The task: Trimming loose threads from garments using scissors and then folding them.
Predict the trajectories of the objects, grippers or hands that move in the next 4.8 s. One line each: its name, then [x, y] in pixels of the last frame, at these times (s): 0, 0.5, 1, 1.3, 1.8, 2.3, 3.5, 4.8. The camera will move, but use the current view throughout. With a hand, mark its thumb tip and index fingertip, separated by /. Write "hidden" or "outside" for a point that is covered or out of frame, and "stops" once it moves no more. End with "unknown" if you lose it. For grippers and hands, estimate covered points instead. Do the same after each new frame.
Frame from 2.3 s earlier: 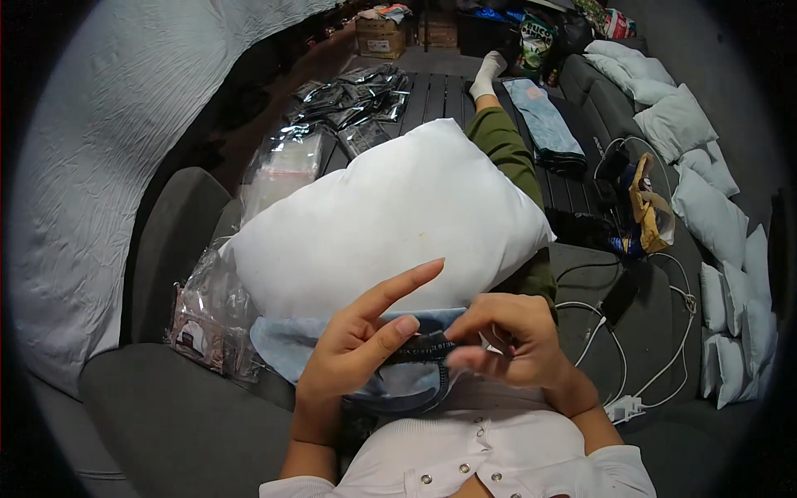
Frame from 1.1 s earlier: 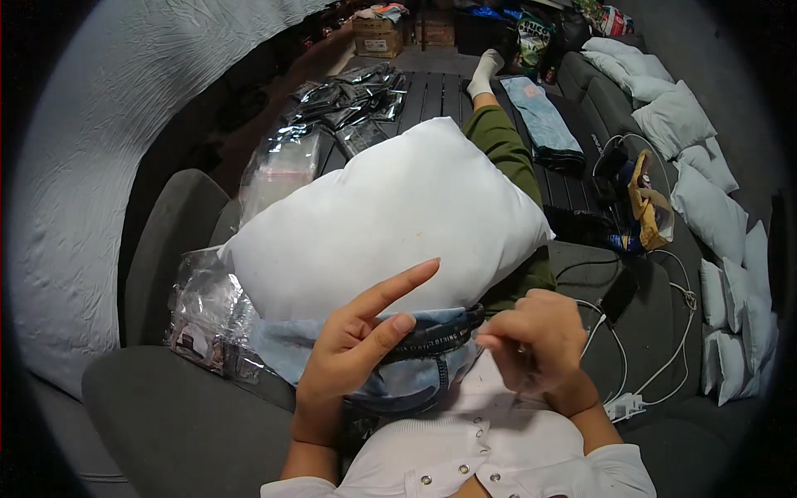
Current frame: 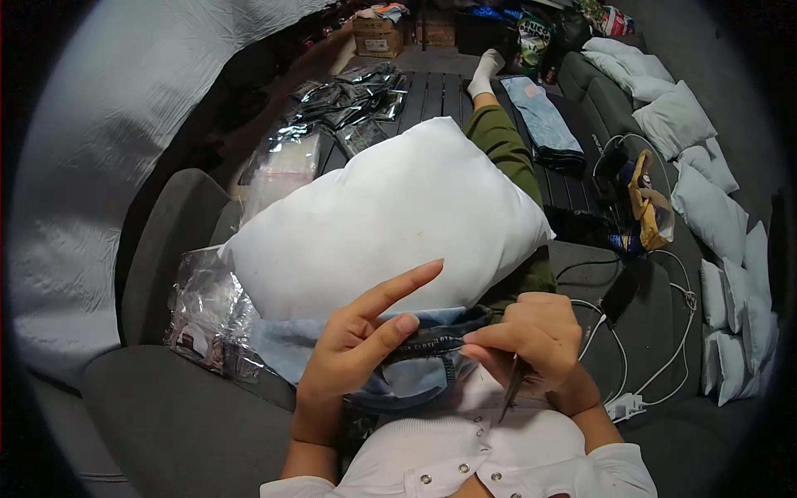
light blue arm sleeve with black cuffs: [392, 371] [395, 370] [337, 347] [333, 349] [331, 348] [324, 349] stops
red-handled thread snips: [513, 383] [556, 363] [543, 356] [544, 353] [542, 333] [500, 336] [475, 350] [514, 358]
left hand: [409, 319]/[420, 270] [414, 326]/[442, 297] [465, 371]/[475, 352] [462, 373]/[465, 361] [450, 376]/[466, 367] [450, 369]/[466, 333] [446, 377]/[463, 330] [449, 378]/[468, 291]
right hand: [463, 351]/[482, 341] [500, 338]/[516, 331] [478, 348]/[499, 334] [485, 345]/[504, 336] [485, 333]/[500, 324] [493, 368]/[502, 338] [469, 386]/[465, 350] [518, 409]/[517, 359]

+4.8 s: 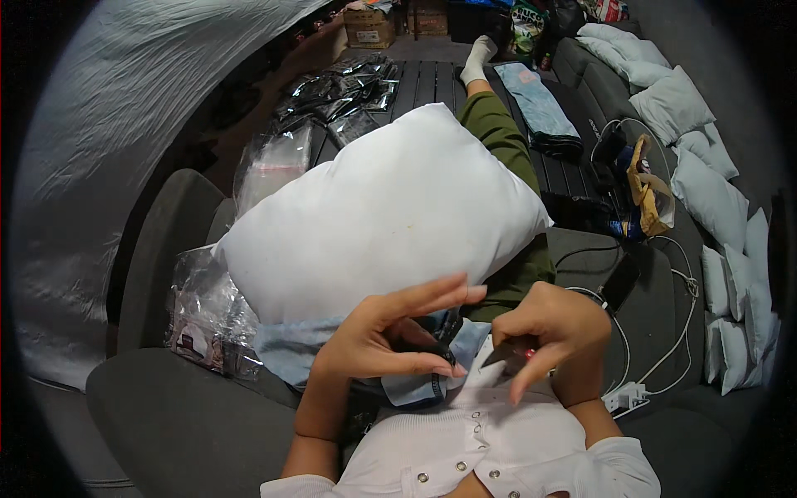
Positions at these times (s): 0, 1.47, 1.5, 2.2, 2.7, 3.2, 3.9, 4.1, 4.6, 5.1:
light blue arm sleeve with black cuffs: [311, 349] [362, 143] [384, 136] [411, 72] [476, 94] [446, 85] [362, 63] [353, 21] [425, 23] [481, 24]
red-handled thread snips: [511, 351] [514, 39] [513, 33] hidden hidden hidden outside outside outside outside
large white pillow: [386, 215] [386, 215] [386, 215] [386, 215] [386, 215] [386, 215] [255, 236] [247, 265] [237, 242] [333, 211]
left hand: [443, 373]/[460, 282] outside outside outside outside [145, 349]/[147, 344] [228, 382]/[196, 344] [223, 377]/[211, 354] [179, 314]/[181, 301] [334, 303]/[379, 302]
right hand: [516, 404]/[514, 351] [505, 45]/[483, 62] [507, 37]/[478, 53] outside outside [416, 1]/[417, 8] outside outside outside outside

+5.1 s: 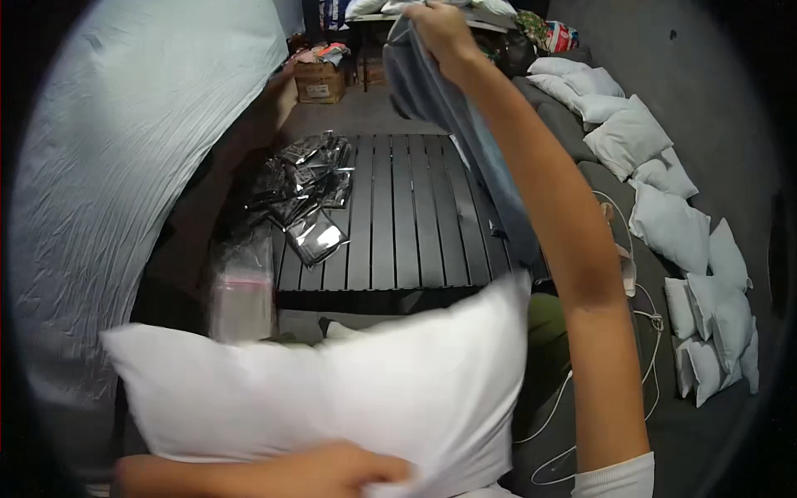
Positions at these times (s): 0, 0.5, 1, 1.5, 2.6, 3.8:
light blue arm sleeve with black cuffs: [461, 131] [392, 177] [435, 133] [477, 128] [472, 191] [405, 233]
red-handled thread snips: [444, 39] [453, 55] [462, 72] [523, 67] [559, 88] [476, 209]
large white pillow: [336, 398] [430, 373] [445, 351] [280, 327] [235, 361] [235, 361]
left hand: [362, 484]/[393, 474] [409, 288]/[414, 286] [444, 282]/[430, 249] [207, 406]/[204, 400] [433, 187]/[438, 190] [380, 215]/[386, 211]
right hand: [410, 9]/[408, 12] [424, 127]/[425, 138] [454, 90]/[446, 80] [506, 78]/[494, 64] [538, 125]/[525, 117] [477, 220]/[485, 211]

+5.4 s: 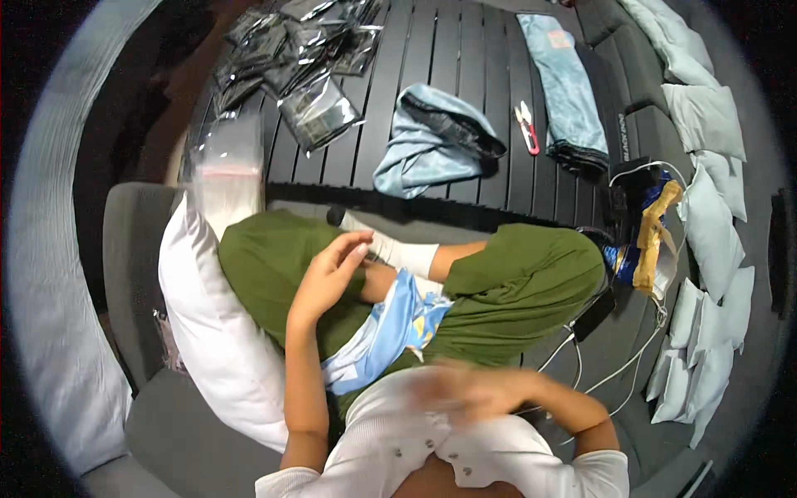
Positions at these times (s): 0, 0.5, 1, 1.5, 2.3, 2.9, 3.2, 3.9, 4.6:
light blue arm sleeve with black cuffs: [433, 141] [433, 141] [433, 141] [433, 141] [574, 129] [459, 118] [453, 264] [433, 282] [296, 158]
left hand: [363, 253]/[369, 237] [373, 387]/[381, 352] [396, 394]/[415, 369] [415, 384]/[434, 360] [483, 207]/[454, 133] [306, 135]/[310, 143] [396, 260]/[387, 153] [448, 265]/[438, 270] [64, 164]/[115, 100]
right hand: [456, 375]/[440, 347] [476, 372]/[476, 332] [449, 387]/[434, 363] [457, 308]/[449, 294] [604, 54]/[577, 55] [597, 88]/[566, 71] [474, 208]/[431, 221] [486, 183]/[477, 165] [494, 191]/[486, 206]

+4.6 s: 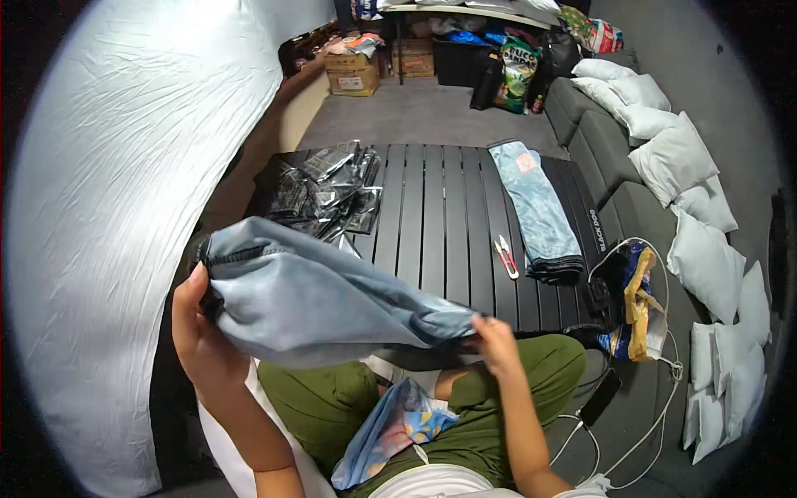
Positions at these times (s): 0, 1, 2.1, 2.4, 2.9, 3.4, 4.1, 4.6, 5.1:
light blue arm sleeve with black cuffs: [324, 303] [412, 259] [392, 341] [371, 343] [359, 346] [374, 337] [401, 330] stops
red-handled thread snips: [506, 256] [506, 256] [506, 256] [504, 250] [505, 263] [447, 310] [447, 343] stops
left hand: [187, 274]/[224, 253] [273, 254]/[284, 252] [415, 341]/[423, 340] [400, 355]/[416, 355] [389, 377]/[395, 383] [417, 358]/[424, 359] [436, 355]/[437, 362] stops
right hand: [477, 316]/[473, 329] [540, 225]/[528, 226] [464, 294]/[452, 306] [503, 256]/[515, 245] [505, 271]/[512, 263] [452, 299]/[441, 316] [447, 350]/[454, 351] stops

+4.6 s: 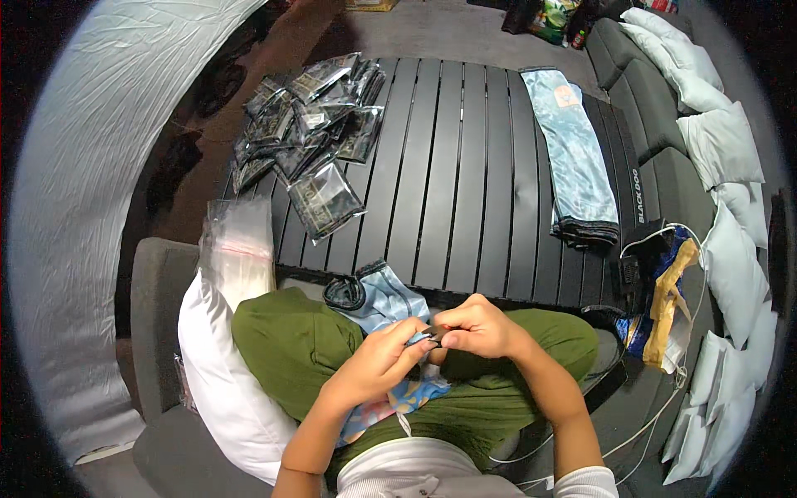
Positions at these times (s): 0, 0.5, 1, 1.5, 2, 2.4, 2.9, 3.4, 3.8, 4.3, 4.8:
light blue arm sleeve with black cuffs: [386, 305] [385, 304] [386, 304] [386, 304] [388, 305] [388, 305] [381, 317] [364, 338] [362, 393] [362, 436] [338, 409]
red-handled thread snips: [441, 332] [442, 330] [446, 331] [462, 316] [452, 332] [468, 257] [514, 217] [463, 281] [463, 281] [463, 281] [514, 226]
left hand: [428, 343]/[422, 341] [428, 343]/[421, 339] [427, 347]/[425, 340] [432, 350]/[427, 345] [431, 352]/[425, 346] [426, 353]/[435, 332] [421, 365]/[424, 317] [389, 351]/[398, 334] [362, 428]/[380, 412] [360, 471]/[349, 449] [327, 424]/[328, 416]
right hand: [438, 343]/[455, 340] [440, 340]/[456, 334] [442, 348]/[463, 332] [459, 328]/[478, 319] [441, 348]/[469, 332] [468, 268]/[481, 278] [516, 227]/[528, 216] [413, 368]/[414, 358] [459, 389]/[461, 405] [456, 283]/[456, 293] [514, 233]/[532, 229]

